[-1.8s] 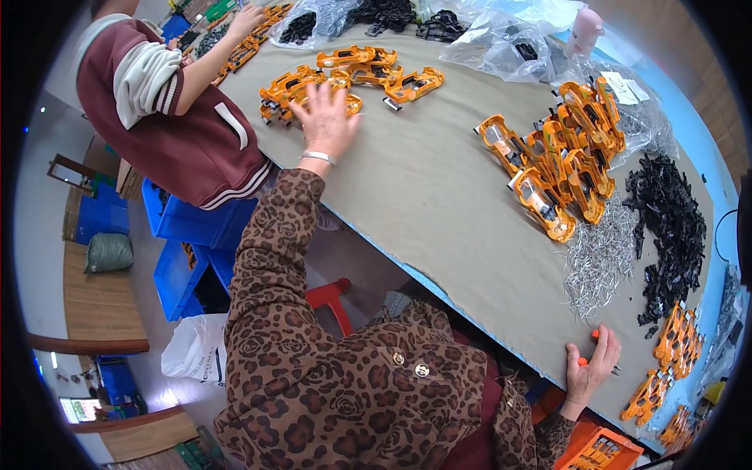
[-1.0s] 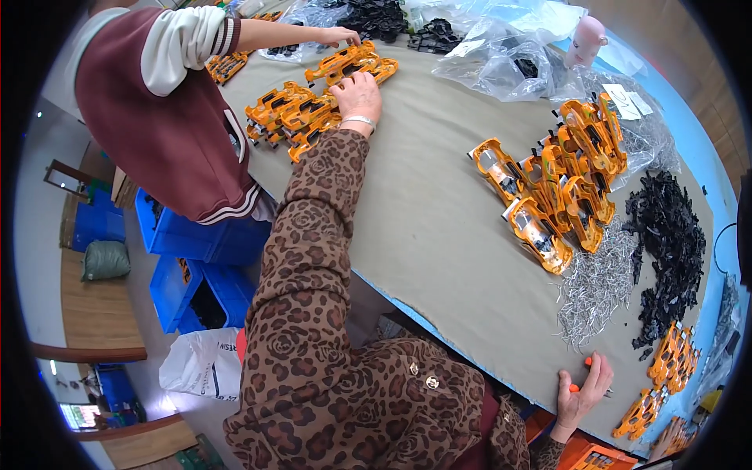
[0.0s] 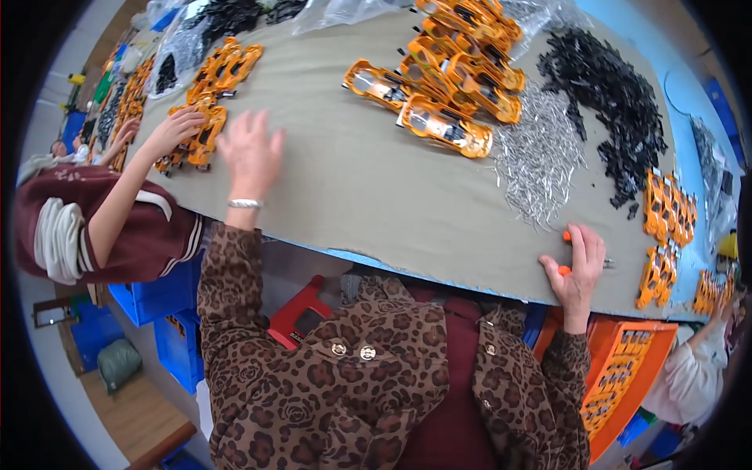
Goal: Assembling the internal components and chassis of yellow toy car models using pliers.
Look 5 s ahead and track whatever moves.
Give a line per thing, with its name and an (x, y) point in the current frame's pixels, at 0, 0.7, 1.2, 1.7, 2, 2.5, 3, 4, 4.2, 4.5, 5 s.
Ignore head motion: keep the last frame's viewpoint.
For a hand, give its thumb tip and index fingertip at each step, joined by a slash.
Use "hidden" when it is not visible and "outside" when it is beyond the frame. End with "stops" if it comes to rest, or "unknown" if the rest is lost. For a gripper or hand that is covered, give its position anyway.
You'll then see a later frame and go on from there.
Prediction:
yellow toy car shell: (445, 126) (444, 167) (461, 195) (487, 202) (486, 200) (498, 208) (497, 207) (502, 203) (495, 201) (490, 210) (468, 209)
orange-handled pliers: (577, 256) (577, 256) (577, 256) (577, 256) (577, 256) (577, 256) (577, 256) (577, 256) (577, 256) (595, 243) (627, 217)
small bent metal wire: hidden hidden (545, 159) (553, 160) (549, 167) (511, 179) (510, 176) (517, 177) hidden hidden hidden
left hand: (278, 134)/(264, 113) (443, 191)/(433, 143) (471, 201)/(459, 184) (482, 160)/(501, 172) (478, 154)/(499, 168) (503, 180)/(510, 170) (503, 188)/(509, 170) (508, 185)/(515, 164) (503, 178)/(509, 159) (496, 181)/(502, 166) (496, 194)/(505, 188)
right hand: (547, 256)/(573, 226) (552, 192)/(558, 173) (547, 163)/(547, 158) (561, 166)/(559, 159) (555, 176)/(554, 170) (521, 188)/(523, 178) (521, 186)/(523, 176) (517, 200)/(527, 182) (508, 212)/(522, 185) (553, 251)/(567, 204) (627, 233)/(633, 198)

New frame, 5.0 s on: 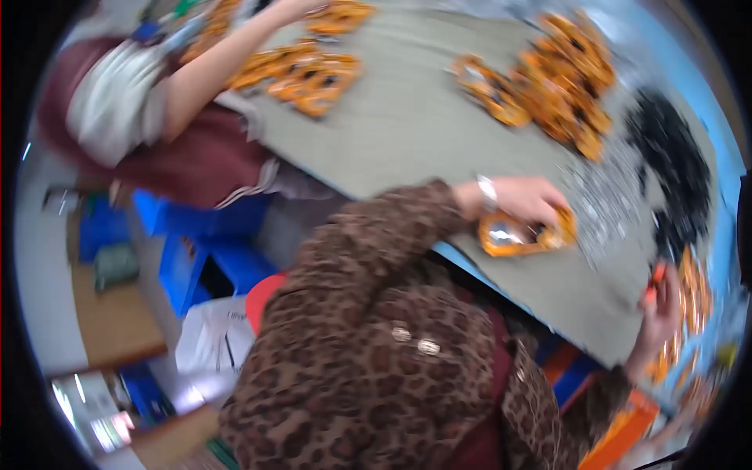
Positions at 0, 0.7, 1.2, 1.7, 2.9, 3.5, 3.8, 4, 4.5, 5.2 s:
yellow toy car shell: (528, 230) (519, 231) (520, 233) (530, 233) (428, 125) (350, 19) stops
yellow toy car shell: (491, 90) (491, 90) (491, 90) (491, 90) (491, 90) (491, 90) (497, 93) (504, 125) (615, 184) (596, 172)
orange-handled pliers: (656, 286) (615, 225) (597, 247) (615, 247) (621, 286) stops
left hand: (554, 224)/(563, 222) (548, 228)/(553, 233) (549, 222)/(551, 226) (551, 224)/(558, 221) (439, 126)/(434, 109) (429, 102)/(431, 73) (480, 100)/(488, 71) (482, 141)/(482, 106) (611, 196)/(607, 186) (584, 160)/(594, 180)
right hand: (651, 300)/(667, 270) (686, 226)/(660, 173) (633, 267)/(641, 219) (653, 289)/(651, 217) (615, 271)/(624, 259) (613, 276)/(621, 266) (610, 280)/(621, 269) (611, 274)/(621, 265) (604, 206)/(606, 195) (625, 205)/(624, 198)

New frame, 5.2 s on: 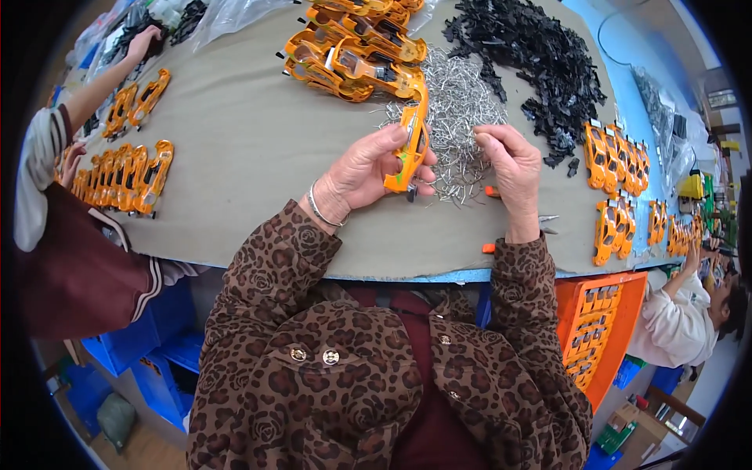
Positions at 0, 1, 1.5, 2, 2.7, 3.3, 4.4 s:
yellow toy car shell: (410, 135) (406, 161) (435, 176) (390, 181) (385, 217) (388, 219) (357, 225)
orange-handled pliers: (517, 222) (517, 222) (517, 222) (517, 222) (517, 222) (517, 222) (562, 212)
small bent metal wire: (475, 132) (447, 136) (460, 136) (474, 135) (400, 174) (403, 177) hidden
left hand: (397, 125)/(425, 134) (409, 149)/(444, 149) (446, 181)/(467, 161) (385, 134)/(416, 139) (394, 193)/(402, 169) (397, 192)/(404, 162) (387, 193)/(403, 188)
right hand: (480, 138)/(475, 131) (464, 143)/(452, 136) (479, 148)/(473, 139) (483, 148)/(478, 136) (421, 181)/(414, 170) (411, 201)/(416, 182) (575, 222)/(578, 155)

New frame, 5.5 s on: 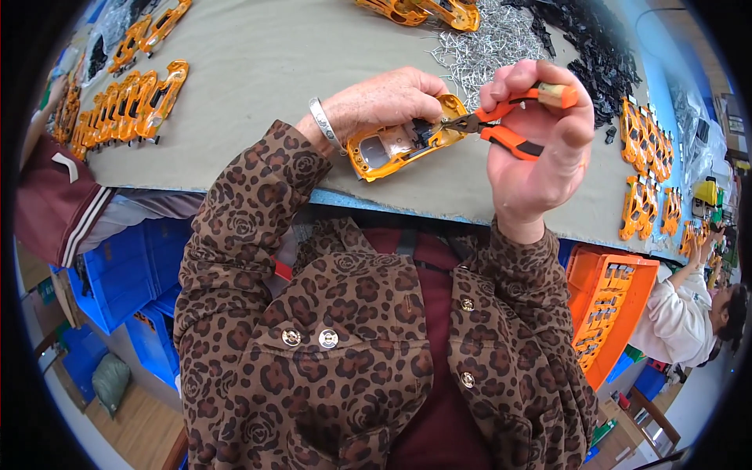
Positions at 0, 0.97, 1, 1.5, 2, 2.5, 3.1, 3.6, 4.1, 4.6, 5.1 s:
yellow toy car shell: (408, 139) (242, 22) (240, 19) (171, 24) stops
yellow toy car shell: hidden outside outside outside (386, 8) (356, 84) (427, 91) (447, 101) (448, 113) (446, 103) (457, 110)
orange-handled pliers: (508, 117) (562, 174) stops
small bent metal wire: hidden hidden hidden hidden hidden hidden hidden (515, 68) (502, 73) (489, 80) (481, 79)
left hand: (437, 118)/(450, 119) (266, 24)/(267, 1) (265, 22)/(267, 1) (182, 22)/(182, 19) outside (371, 102)/(353, 84) (443, 74)/(439, 81) (457, 65)/(474, 68) (466, 77)/(483, 86) (464, 64)/(485, 77) (471, 69)/(481, 70)
right hand: (579, 135)/(542, 65) (520, 163)/(551, 134) (520, 163)/(550, 135) (525, 170)/(553, 140) (519, 169)/(548, 139) (526, 163)/(545, 121) (502, 69)/(502, 65) (528, 72)/(513, 64) (497, 95)/(485, 80) (502, 87)/(495, 77) (496, 91)/(493, 78)

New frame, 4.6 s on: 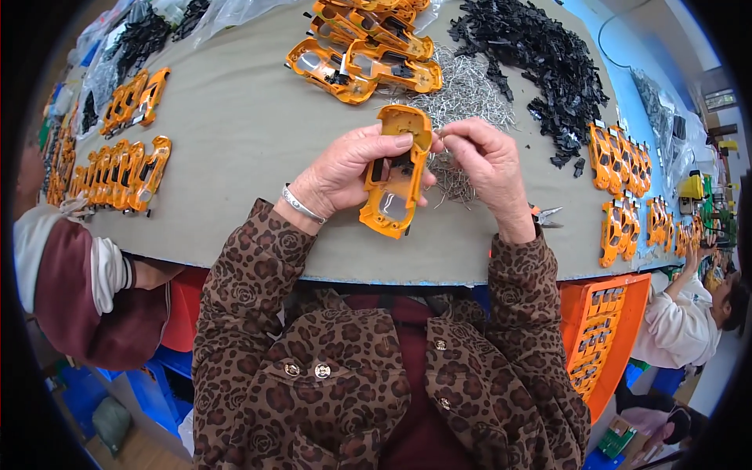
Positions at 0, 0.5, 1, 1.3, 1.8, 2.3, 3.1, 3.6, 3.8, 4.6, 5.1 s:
yellow toy car shell: (396, 170) (409, 172) (411, 174) (405, 171) (391, 181) (382, 198) stops
orange-handled pliers: (530, 220) (530, 220) (530, 220) (530, 220) (530, 220) (559, 169) (460, 181) (441, 194) (434, 193) (479, 160) (470, 163)
small bent metal wire: (439, 137) (428, 140) (426, 139) (418, 135) hidden hidden hidden hidden hidden hidden hidden
left hand: (406, 132)/(432, 138) (416, 134)/(429, 129) (419, 154)/(431, 131) (414, 147)/(426, 127) (409, 148)/(421, 139) (414, 174)/(428, 171) (416, 173)/(431, 171) (412, 168)/(421, 170) (412, 166)/(422, 167) (410, 171)/(428, 167) (414, 171)/(426, 171)
right hand: (453, 142)/(445, 133) (444, 150)/(439, 138) (443, 150)/(442, 143) (421, 171)/(433, 144) (504, 249)/(502, 183) (637, 176)/(616, 100) (555, 195)/(508, 119) (486, 242)/(476, 149) (472, 242)/(466, 153) (609, 184)/(514, 89) (572, 172)/(493, 99)

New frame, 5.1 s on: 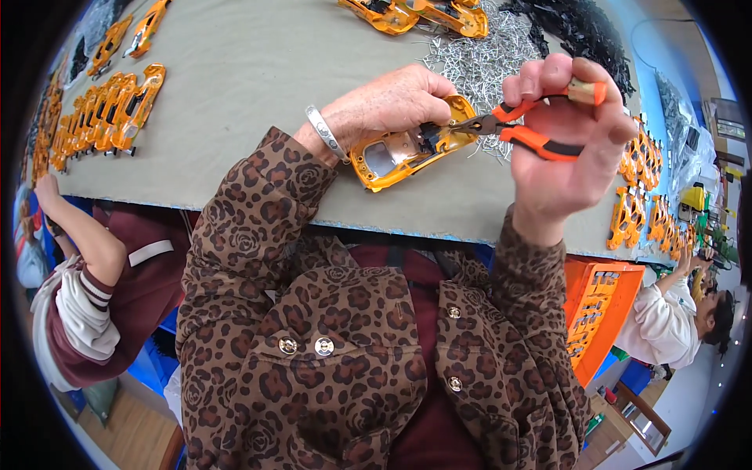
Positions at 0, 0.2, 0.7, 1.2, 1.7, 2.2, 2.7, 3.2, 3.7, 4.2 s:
yellow toy car shell: (147, 27) (147, 27) (147, 27) (147, 27) (147, 27) (125, 37) (132, 29) stops
yellow toy car shell: (414, 143) (413, 145) (413, 143) (305, 67) (229, 28) (150, 22) stops
yellow toy car shell: hidden hidden hidden (372, 1) (372, 1) (372, 1) (380, 9) (351, 45) (393, 86) (463, 72)
orange-handled pliers: (529, 121) (520, 136) (531, 138) (539, 165) stops
left hand: (449, 120)/(458, 122) (447, 120)/(456, 123) (450, 122)/(457, 120) (360, 79)/(362, 52) (244, 38)/(234, 15) (154, 33)/(144, 27) (371, 11)/outside (339, 61)/(348, 23) (394, 94)/(406, 83) (458, 43)/(473, 58)
right hand: (644, 158)/(580, 63) (610, 179)/(570, 81) (633, 227)/(574, 84) (512, 158)/(541, 129) (507, 155)/(530, 126) (510, 161)/(534, 131) (507, 163)/(534, 132) (490, 100)/(500, 72) (484, 69)/(484, 69) (516, 63)/(507, 64)

